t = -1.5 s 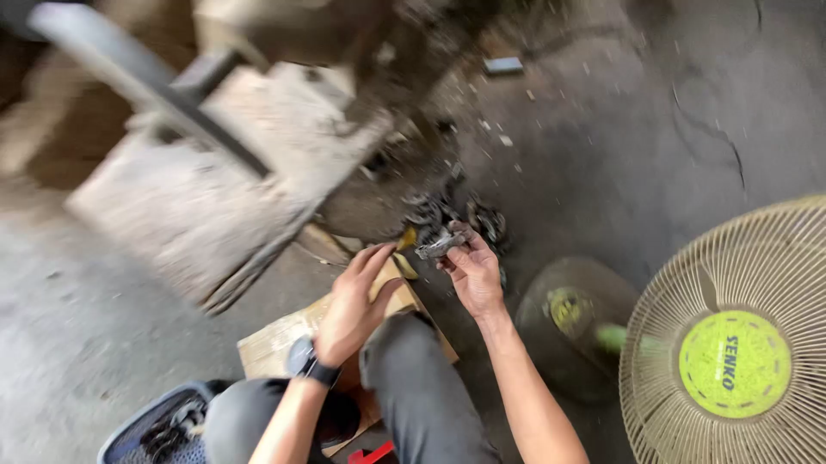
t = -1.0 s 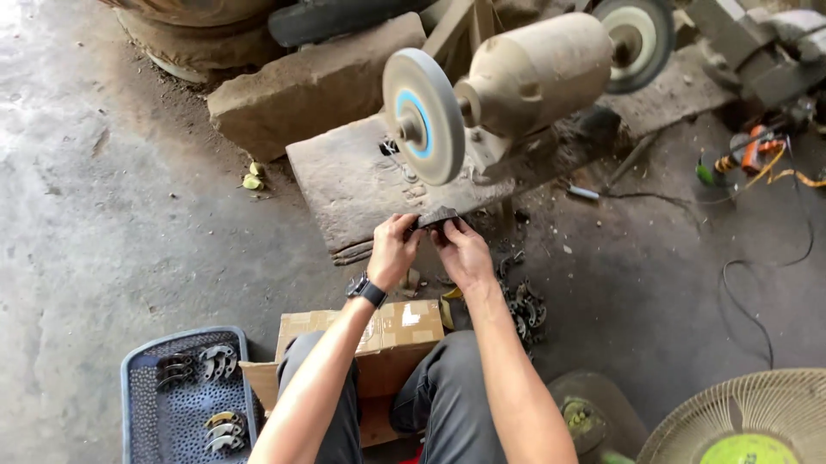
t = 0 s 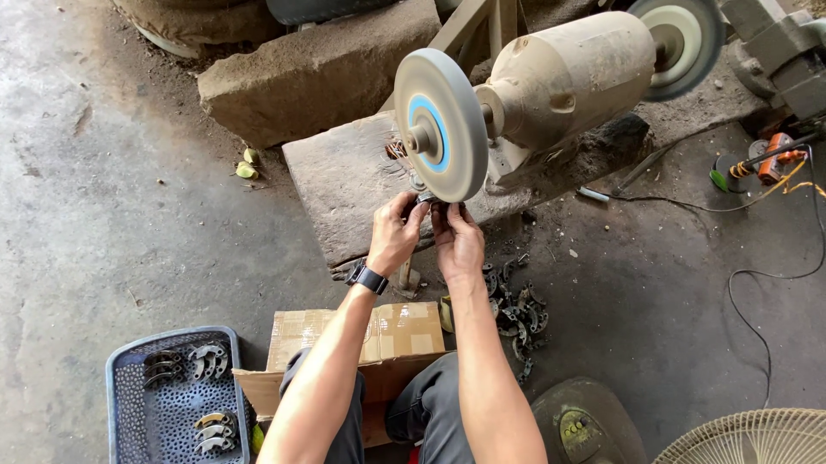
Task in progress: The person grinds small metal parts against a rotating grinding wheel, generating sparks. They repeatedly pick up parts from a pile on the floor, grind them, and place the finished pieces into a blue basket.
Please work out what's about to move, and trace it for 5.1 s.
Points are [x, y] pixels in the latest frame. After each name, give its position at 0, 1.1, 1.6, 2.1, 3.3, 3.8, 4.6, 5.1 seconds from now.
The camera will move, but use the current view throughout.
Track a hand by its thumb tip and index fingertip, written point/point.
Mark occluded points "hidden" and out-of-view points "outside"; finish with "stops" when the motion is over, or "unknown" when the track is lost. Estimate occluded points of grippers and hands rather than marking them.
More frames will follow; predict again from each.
left hand: [426, 206]/[421, 197] [431, 205]/[426, 198] [424, 204]/[421, 197] [416, 207]/[412, 199] [417, 213]/[411, 202] [417, 211]/[412, 199] [427, 211]/[420, 198] [410, 214]/[405, 200]
right hand: [455, 205]/[452, 195] [465, 197]/[458, 186] [456, 198]/[451, 187] [447, 194]/[443, 182] [447, 196]/[441, 190] [446, 196]/[440, 188] [456, 199]/[453, 190] [438, 199]/[434, 191]

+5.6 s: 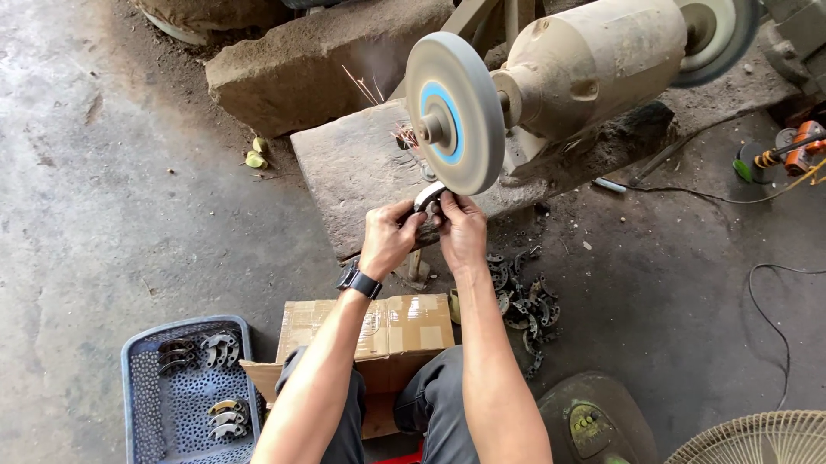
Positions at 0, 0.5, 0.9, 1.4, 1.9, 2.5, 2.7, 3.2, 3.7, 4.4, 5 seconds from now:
curved metal brake shoe: [429, 196] [438, 196] [431, 195] [430, 193] [432, 192] [419, 190] [426, 194] [434, 195] [440, 198] [449, 204] [448, 205]
left hand: [419, 215]/[417, 211] [430, 209]/[426, 195] [412, 210]/[409, 193] [421, 210]/[416, 197] [424, 207]/[420, 192] [402, 207]/[399, 188] [407, 210]/[404, 193] [428, 206]/[423, 201] [436, 209]/[432, 204] [449, 205]/[446, 198] [443, 209]/[435, 198]
right hand: [444, 193]/[439, 187] [458, 194]/[455, 185] [447, 201]/[443, 193] [449, 194]/[443, 187] [455, 193]/[450, 185] [437, 192]/[429, 186] [442, 198]/[437, 189] [459, 197]/[453, 186] [466, 198]/[462, 185] [483, 194]/[474, 180] [472, 198]/[468, 188]

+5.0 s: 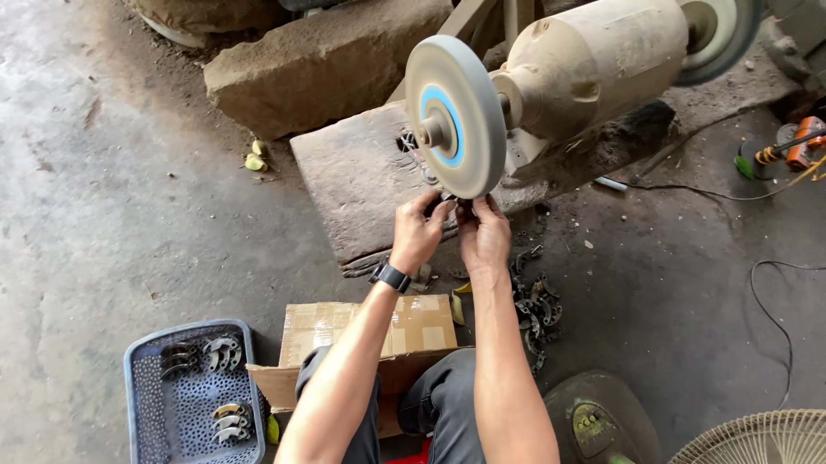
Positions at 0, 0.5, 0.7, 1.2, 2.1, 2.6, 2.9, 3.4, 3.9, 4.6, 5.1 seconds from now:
curved metal brake shoe: [454, 200] [462, 199] [456, 192] [453, 190] [455, 194] [458, 196] [439, 190] [445, 195] [449, 192] [442, 186] [448, 194]
left hand: [449, 203]/[441, 193] [457, 200]/[454, 191] [453, 201]/[448, 189] [445, 203]/[439, 194] [447, 198]/[443, 190] [452, 198]/[448, 187] [423, 202]/[420, 191] [441, 208]/[437, 198] [444, 203]/[440, 192] [425, 202]/[423, 192] [444, 208]/[441, 194]
right hand: [478, 193]/[474, 183] [490, 193]/[486, 180] [487, 193]/[482, 181] [479, 194]/[476, 182] [478, 194]/[471, 187] [487, 191]/[481, 182] [458, 193]/[451, 185] [470, 192]/[466, 183] [477, 193]/[473, 183] [461, 189]/[455, 180] [474, 189]/[469, 180]

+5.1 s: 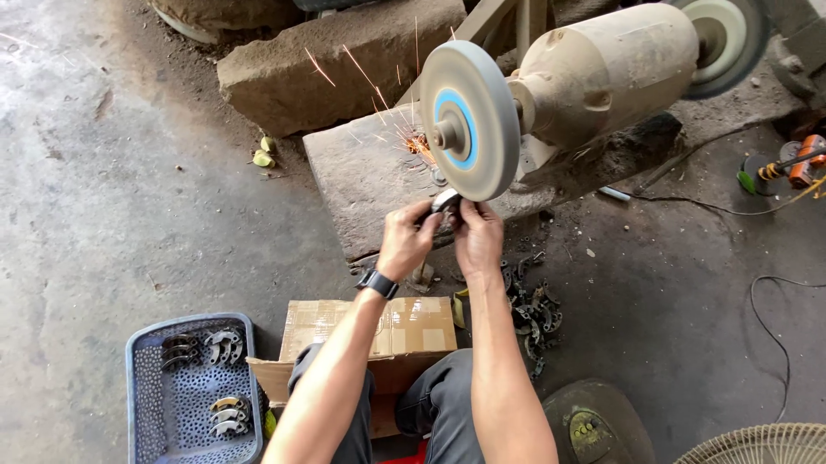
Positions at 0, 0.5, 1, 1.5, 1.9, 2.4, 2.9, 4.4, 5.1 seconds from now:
curved metal brake shoe: [444, 201] [435, 198] [440, 200] [452, 198] [433, 192] [427, 194] [429, 193] [435, 193] [434, 198]
left hand: [439, 216]/[437, 202] [430, 210]/[425, 197] [432, 217]/[428, 205] [446, 204]/[444, 193] [416, 206]/[412, 193] [416, 213]/[414, 201] [416, 208]/[413, 197] [424, 208]/[423, 195] [415, 212]/[412, 198]
right hand: [469, 197]/[465, 188] [462, 197]/[459, 186] [461, 200]/[459, 190] [476, 199]/[473, 187] [450, 196]/[445, 185] [448, 197]/[444, 190] [446, 196]/[442, 189] [459, 200]/[455, 192] [452, 202]/[446, 196]

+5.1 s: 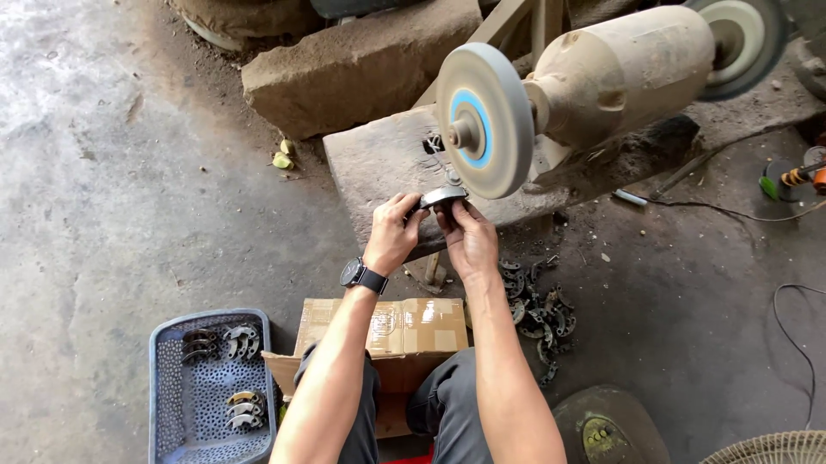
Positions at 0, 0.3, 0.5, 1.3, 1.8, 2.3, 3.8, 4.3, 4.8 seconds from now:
curved metal brake shoe: [441, 197] [447, 205] [448, 209] [443, 206] [436, 203] [454, 205] [462, 206] [460, 204] [444, 198]
left hand: [423, 211]/[420, 197] [439, 220]/[436, 210] [444, 225]/[443, 224] [435, 223]/[435, 214] [417, 222]/[416, 207] [448, 214]/[444, 208] [459, 211]/[454, 204] [461, 214]/[455, 206] [425, 214]/[426, 202]
right hand: [460, 201]/[454, 195] [471, 203]/[465, 197] [472, 202]/[466, 197] [460, 200]/[456, 192] [455, 206]/[450, 197] [480, 202]/[474, 194] [494, 197]/[489, 188] [493, 196]/[488, 186] [461, 204]/[457, 197]

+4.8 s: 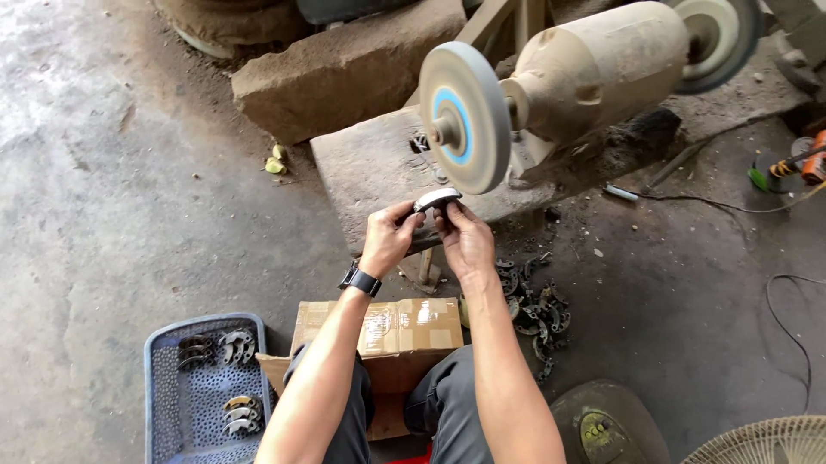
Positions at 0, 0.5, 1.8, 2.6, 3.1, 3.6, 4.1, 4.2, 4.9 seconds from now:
curved metal brake shoe: [436, 198] [425, 190] [455, 204] [441, 201] [446, 199] [439, 192] [373, 232] [348, 251] [204, 366]
left hand: [417, 215]/[419, 203] [414, 206]/[413, 199] [444, 205]/[446, 208] [427, 217]/[422, 203] [431, 205]/[438, 183] [419, 206]/[419, 189] [365, 269]/[365, 246] [343, 290]/[344, 267] [223, 373]/[212, 370]
right hand: [453, 205]/[449, 198] [445, 197]/[441, 190] [473, 211]/[465, 208] [459, 204]/[455, 195] [468, 204]/[462, 200] [456, 196]/[452, 189] [389, 219]/[379, 216] [361, 239]/[351, 240] [188, 370]/[190, 363]

